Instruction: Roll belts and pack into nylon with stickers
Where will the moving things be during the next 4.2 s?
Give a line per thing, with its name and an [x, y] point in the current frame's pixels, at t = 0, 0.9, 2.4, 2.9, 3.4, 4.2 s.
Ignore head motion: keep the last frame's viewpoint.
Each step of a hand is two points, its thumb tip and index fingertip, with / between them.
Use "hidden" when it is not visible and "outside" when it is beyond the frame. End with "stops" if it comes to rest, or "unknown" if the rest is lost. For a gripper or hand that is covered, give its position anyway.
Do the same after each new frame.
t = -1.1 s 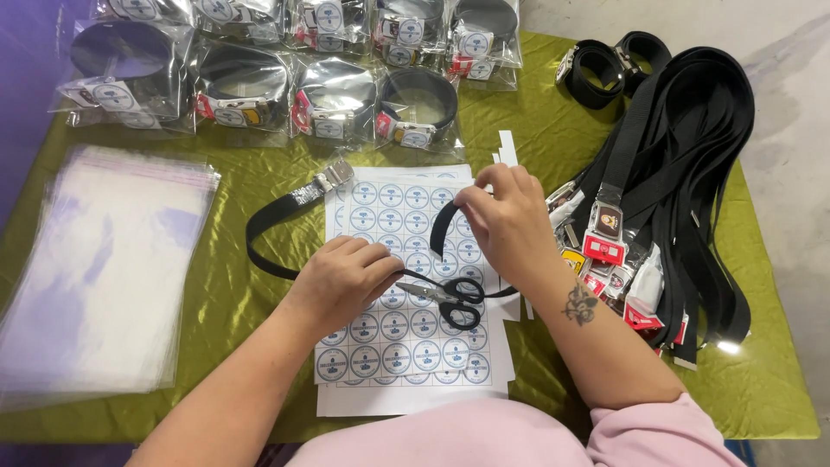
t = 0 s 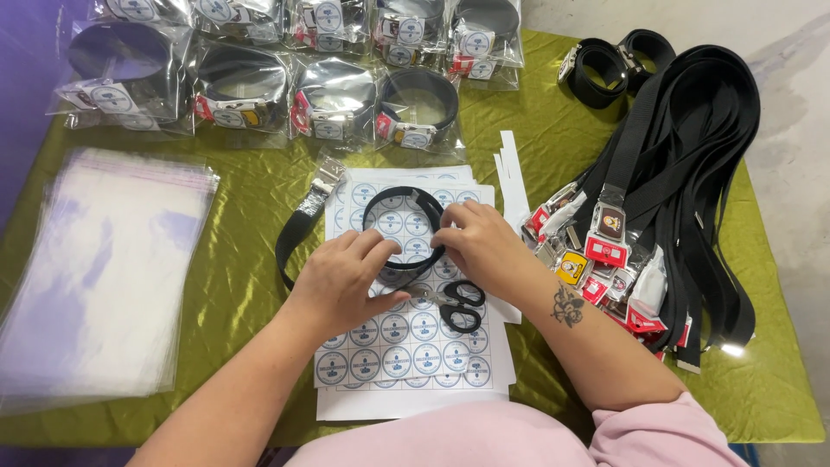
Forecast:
black belt with silver buckle: [386, 240] [395, 240] [410, 247] [401, 239] [405, 238] [409, 218]
left hand: [402, 292]/[394, 256] [351, 249]/[349, 242] [358, 256]/[360, 246] [335, 242]/[345, 229] [349, 233]/[361, 229] [372, 242]/[375, 198]
right hand: [447, 246]/[437, 244] [467, 229]/[462, 233] [432, 236]/[417, 204] [450, 234]/[441, 243] [441, 224]/[434, 214] [442, 255]/[417, 240]

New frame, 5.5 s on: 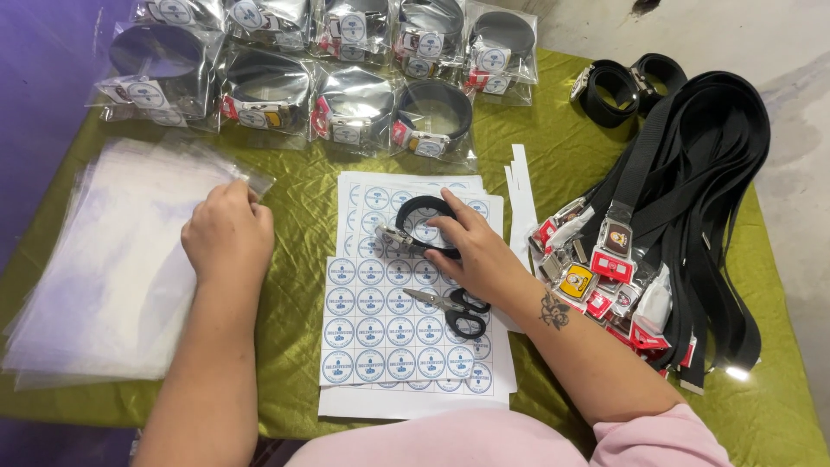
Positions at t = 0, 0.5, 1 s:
clear plastic bag: [145, 253] [285, 194] [340, 185]
left hand: [252, 210]/[250, 209] [356, 237]/[366, 237] [381, 242]/[374, 242]

